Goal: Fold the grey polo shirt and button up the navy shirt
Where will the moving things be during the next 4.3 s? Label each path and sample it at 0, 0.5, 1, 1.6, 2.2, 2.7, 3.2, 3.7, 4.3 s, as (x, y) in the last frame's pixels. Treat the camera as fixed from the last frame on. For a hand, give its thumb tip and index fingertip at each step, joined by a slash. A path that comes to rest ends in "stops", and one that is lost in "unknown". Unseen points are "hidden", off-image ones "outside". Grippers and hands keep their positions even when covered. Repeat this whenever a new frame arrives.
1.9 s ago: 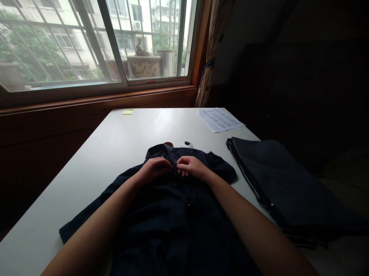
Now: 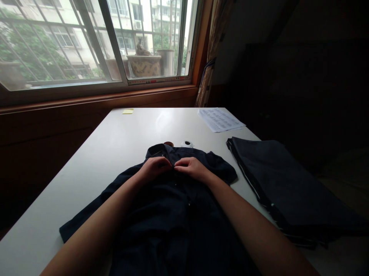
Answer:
left hand: (171, 168)/(171, 167) (170, 168)/(171, 167) (167, 171)/(171, 170) (168, 169)/(170, 170) (168, 167)/(169, 168) (169, 168)/(172, 167) (166, 170)/(171, 165) (167, 168)/(168, 160) (168, 168)/(168, 159)

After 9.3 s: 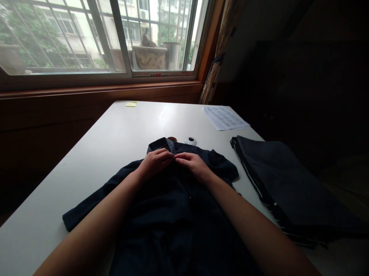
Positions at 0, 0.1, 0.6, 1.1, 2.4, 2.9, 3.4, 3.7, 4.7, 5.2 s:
left hand: (172, 160)/(174, 159) (172, 159)/(173, 159) (171, 160)/(172, 161) (171, 160)/(174, 161) (173, 160)/(174, 161) (175, 159)/(174, 160) (175, 159)/(171, 157) (175, 159)/(171, 158) (173, 159)/(168, 156) (174, 159)/(166, 156)

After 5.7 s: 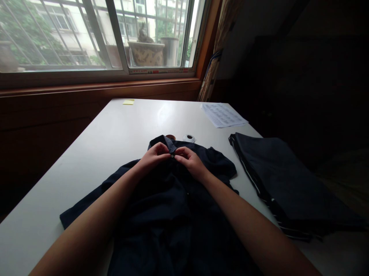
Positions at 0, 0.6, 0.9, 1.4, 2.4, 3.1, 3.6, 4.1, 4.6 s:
left hand: (172, 155)/(168, 152) (164, 158)/(166, 148) (160, 154)/(162, 146) (161, 152)/(163, 150) (171, 171)/(171, 168) (173, 168)/(171, 167) (173, 168)/(167, 164) (172, 165)/(165, 161) (173, 163)/(165, 161)
right hand: (176, 157)/(175, 153) (175, 157)/(175, 155) (173, 166)/(172, 162) (178, 159)/(174, 157) (177, 163)/(175, 163) (175, 161)/(173, 162) (174, 165)/(172, 165) (175, 161)/(173, 165) (173, 166)/(171, 163)

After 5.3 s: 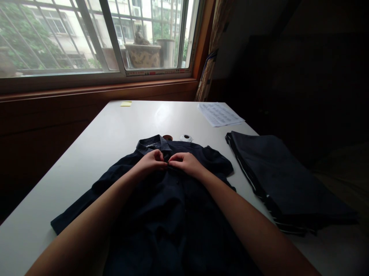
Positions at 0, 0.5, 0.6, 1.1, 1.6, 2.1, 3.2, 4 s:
navy button-up shirt: (167, 203) (167, 202) (167, 202) (166, 203) (166, 205) (169, 211) (173, 211) (173, 211)
left hand: (170, 165)/(162, 159) (170, 164)/(160, 158) (170, 163)/(160, 158) (164, 164)/(161, 161) (161, 159)/(159, 156) (172, 169)/(169, 168) (174, 181)/(176, 181) (173, 177)/(171, 177)
right hand: (171, 163)/(168, 162) (171, 161)/(169, 161) (171, 161)/(169, 161) (173, 167)/(173, 166) (182, 196)/(185, 186) (187, 193)/(179, 181) (184, 173)/(182, 172) (182, 174)/(181, 174)

